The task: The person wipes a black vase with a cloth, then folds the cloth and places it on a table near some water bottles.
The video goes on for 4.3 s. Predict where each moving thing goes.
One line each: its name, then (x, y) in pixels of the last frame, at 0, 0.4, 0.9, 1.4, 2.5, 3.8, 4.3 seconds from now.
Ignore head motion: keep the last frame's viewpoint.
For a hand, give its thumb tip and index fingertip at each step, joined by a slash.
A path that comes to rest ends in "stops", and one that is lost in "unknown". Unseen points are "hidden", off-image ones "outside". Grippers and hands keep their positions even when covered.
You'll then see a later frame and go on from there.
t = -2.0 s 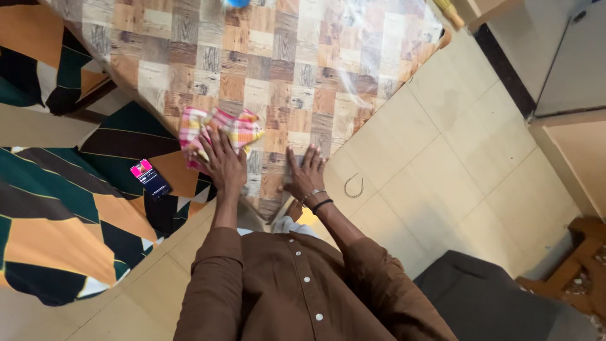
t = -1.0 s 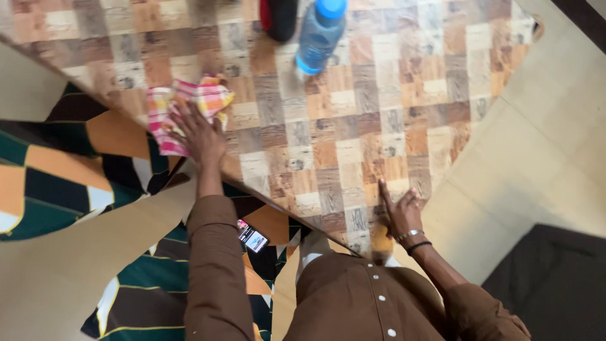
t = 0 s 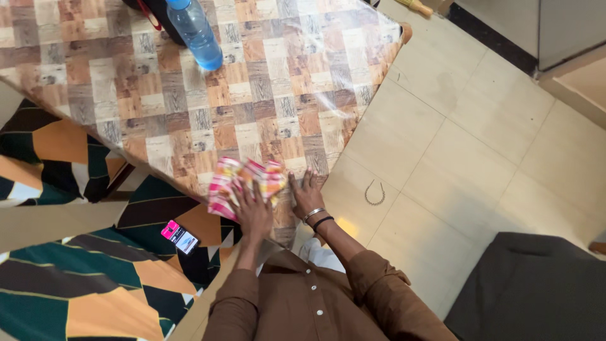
pink and yellow checked cloth: (246, 186) (262, 190) (260, 189) (274, 181) (372, 174) (368, 176) (352, 213)
left hand: (269, 196)/(251, 178) (289, 206)/(274, 184) (288, 206)/(274, 182) (298, 199)/(288, 176) (372, 180)/(376, 186) (369, 181)/(369, 190) (352, 214)/(351, 217)
right hand: (293, 210)/(292, 171) (299, 211)/(295, 178) (297, 209)/(298, 178) (303, 207)/(307, 185) (391, 197)/(394, 195) (364, 198)/(367, 198) (362, 209)/(365, 209)

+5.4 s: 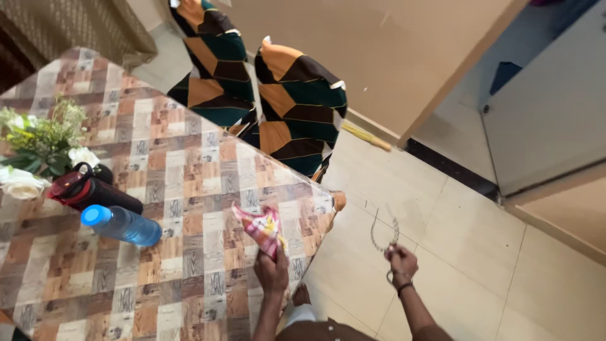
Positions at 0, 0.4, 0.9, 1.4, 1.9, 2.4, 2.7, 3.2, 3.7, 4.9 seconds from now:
pink and yellow checked cloth: (262, 228) (254, 221) (255, 222) (260, 213) (266, 224) (283, 215) (288, 213) (294, 207) (292, 214) (271, 217)
black wavy wire headband: (384, 232) (338, 166) hidden hidden hidden hidden hidden hidden hidden hidden
left hand: (279, 241)/(280, 240) (270, 237)/(260, 229) (282, 233)/(263, 222) (274, 227)/(261, 228) (281, 242)/(264, 242) (307, 231)/(302, 229) (293, 207)/(276, 204) (289, 226)/(286, 228) (274, 243)/(274, 244) (332, 271)/(319, 296)
right hand: (391, 244)/(391, 240) (343, 177)/(343, 175) (303, 139)/(305, 138) (285, 178)/(273, 166) (289, 211)/(285, 211) (295, 192)/(287, 183) (283, 200)/(280, 196) (288, 193)/(281, 197) (267, 202)/(256, 205) (273, 229)/(255, 229)

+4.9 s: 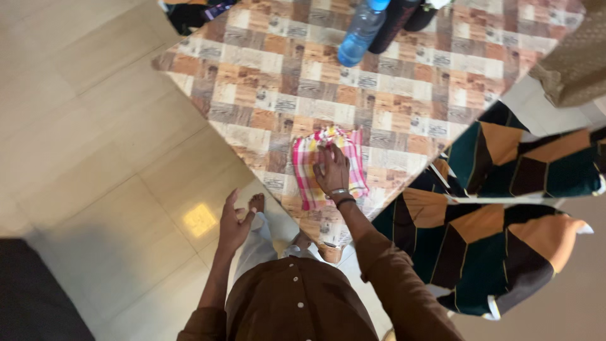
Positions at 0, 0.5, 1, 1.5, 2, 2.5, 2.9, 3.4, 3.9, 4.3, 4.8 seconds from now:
pink and yellow checked cloth: (329, 167) (356, 185) (347, 191) (319, 157) (271, 135) (243, 89) (240, 31) (246, 12) (196, 35) (204, 32) (230, 8)
left hand: (254, 211)/(236, 190) (234, 223)/(214, 207) (248, 212)/(229, 194) (211, 194)/(196, 180) (184, 156)/(171, 138) (154, 120)/(143, 106) (147, 69)/(140, 51) (152, 50)/(155, 33) (150, 42)/(162, 32) (161, 50)/(176, 44) (195, 34)/(208, 15)
right hand: (315, 165)/(321, 146) (337, 186)/(349, 169) (327, 198)/(337, 179) (301, 162)/(311, 145) (260, 144)/(265, 126) (233, 103)/(236, 84) (230, 43)/(235, 25) (236, 25)/(242, 8) (179, 49)/(189, 33) (178, 49)/(194, 28) (229, 31)/(237, 16)

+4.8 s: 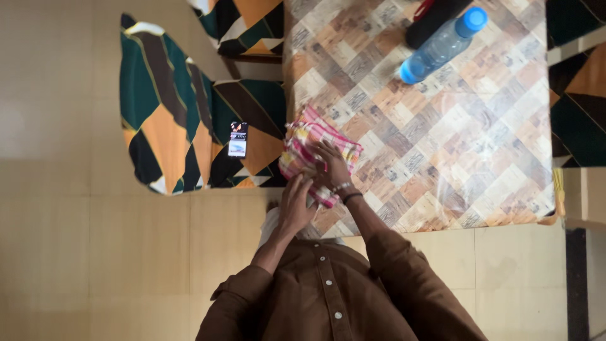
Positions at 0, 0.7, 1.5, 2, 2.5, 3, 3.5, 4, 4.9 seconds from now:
pink and yellow checked cloth: (319, 154) (324, 88) (329, 63) (336, 103) (336, 103) (336, 103) (339, 118) (315, 153) (311, 66)
left hand: (317, 200)/(312, 178) (334, 127)/(325, 94) (338, 94)/(335, 70) (292, 126)/(281, 107) (252, 141)/(232, 125) (291, 101)/(279, 81) (343, 123)/(347, 104) (315, 161)/(324, 141) (314, 67)/(316, 46)
right hand: (320, 164)/(312, 148) (340, 190)/(367, 150) (339, 188)/(368, 147) (338, 190)/(366, 149) (342, 187)/(365, 149) (337, 183)/(364, 147) (339, 186)/(366, 148) (347, 186)/(365, 150) (336, 182)/(360, 154)

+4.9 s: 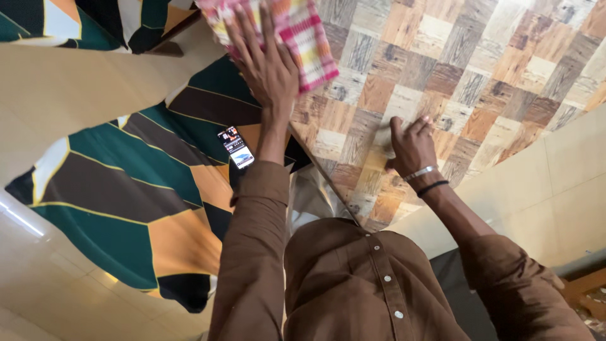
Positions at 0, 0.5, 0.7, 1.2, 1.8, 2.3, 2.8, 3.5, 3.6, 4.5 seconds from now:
pink and yellow checked cloth: (273, 38) outside (253, 13) (311, 64) (384, 195) (393, 139) (405, 78) (414, 91) (413, 88) (447, 152)
left hand: (278, 38)/(264, 10) outside unknown
right hand: (384, 169)/(399, 122) (384, 165)/(398, 121) (388, 167)/(402, 120) (389, 162)/(402, 120) (441, 187)/(468, 158) (432, 188)/(465, 158) (440, 179)/(459, 160) (450, 180)/(464, 159) (450, 181)/(467, 160) (452, 207)/(458, 192)

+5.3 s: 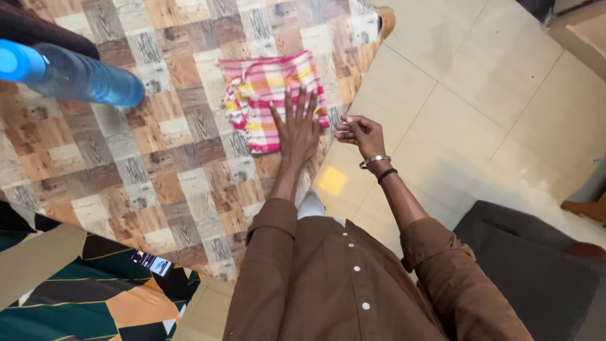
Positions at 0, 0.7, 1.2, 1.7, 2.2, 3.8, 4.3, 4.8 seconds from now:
pink and yellow checked cloth: (276, 101) (282, 61) (292, 69) stops
left hand: (317, 119)/(313, 91) (327, 80)/(320, 55) (229, 66)/(229, 17) (149, 202)/(107, 66) unknown
right hand: (351, 122)/(344, 121) (335, 94)/(334, 89) outside outside unknown

